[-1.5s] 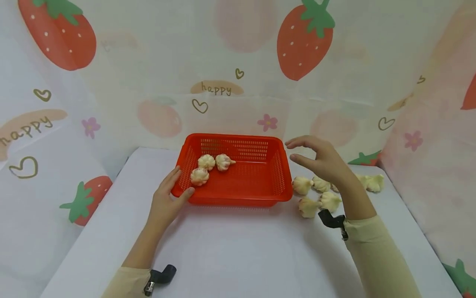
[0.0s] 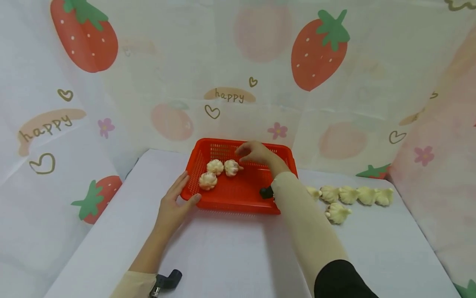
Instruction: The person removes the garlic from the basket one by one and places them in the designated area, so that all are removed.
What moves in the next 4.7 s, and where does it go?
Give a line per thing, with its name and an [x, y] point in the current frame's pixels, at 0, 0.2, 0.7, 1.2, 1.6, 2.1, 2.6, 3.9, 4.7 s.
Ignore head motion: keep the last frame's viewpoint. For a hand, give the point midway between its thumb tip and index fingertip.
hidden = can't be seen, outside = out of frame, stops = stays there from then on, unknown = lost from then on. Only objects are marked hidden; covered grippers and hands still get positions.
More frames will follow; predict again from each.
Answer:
white garlic bulb: [231, 168] [231, 168] [231, 168] [231, 169] [231, 170] [231, 171] [231, 165] [270, 168] [307, 194]
right hand: [235, 157] [235, 162] [236, 166] [236, 169] [236, 169] [236, 170] [238, 160] [277, 164] [315, 189]

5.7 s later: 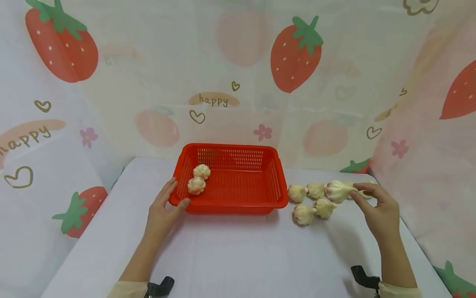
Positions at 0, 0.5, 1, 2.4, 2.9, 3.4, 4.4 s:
white garlic bulb: [337, 192] [346, 194] [346, 202] [342, 208] stops
right hand: [340, 187] [347, 188] [345, 194] [339, 197] [341, 193] [334, 187] [245, 163]

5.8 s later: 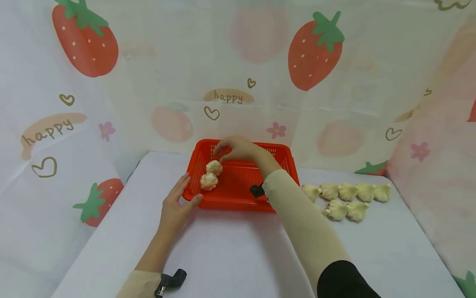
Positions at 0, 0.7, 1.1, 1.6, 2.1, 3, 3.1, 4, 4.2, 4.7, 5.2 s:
white garlic bulb: [209, 181] [209, 182] [212, 190] [210, 191] [208, 193] [213, 192] [213, 192] [212, 193] [211, 193] [209, 193] [206, 192]
right hand: [216, 157] [210, 173] [212, 181] [210, 183] [210, 186] [218, 187] [219, 187] [220, 191] [220, 193] [219, 192] [212, 190]

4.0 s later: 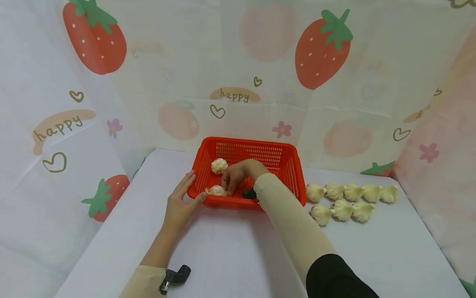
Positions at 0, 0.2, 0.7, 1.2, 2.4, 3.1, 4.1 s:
white garlic bulb: [217, 191] [216, 191] [213, 191] [211, 190] [226, 164] [238, 160] [278, 177]
right hand: [225, 190] [225, 191] [224, 191] [216, 188] [230, 157] [244, 155] [284, 176]

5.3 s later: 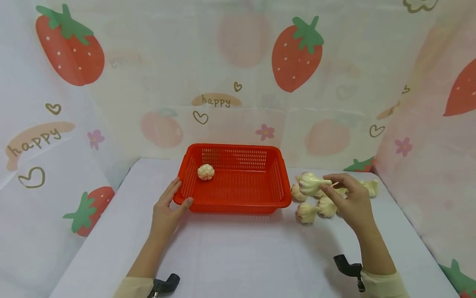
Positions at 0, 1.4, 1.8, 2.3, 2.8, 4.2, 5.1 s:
white garlic bulb: [310, 184] [363, 180] [367, 188] [368, 198] [366, 204] stops
right hand: [313, 181] [364, 180] [367, 186] [367, 193] [364, 198] stops

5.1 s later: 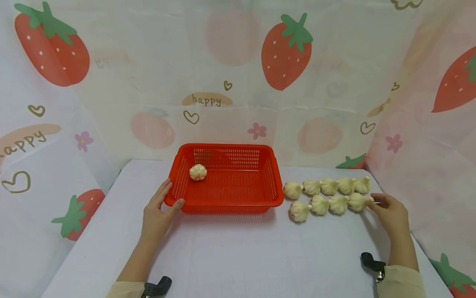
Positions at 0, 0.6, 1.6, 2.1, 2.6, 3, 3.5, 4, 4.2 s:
right hand: [356, 194] [359, 181] [269, 138] [231, 135] [210, 143] [203, 153] [200, 163] [198, 168] [197, 170]

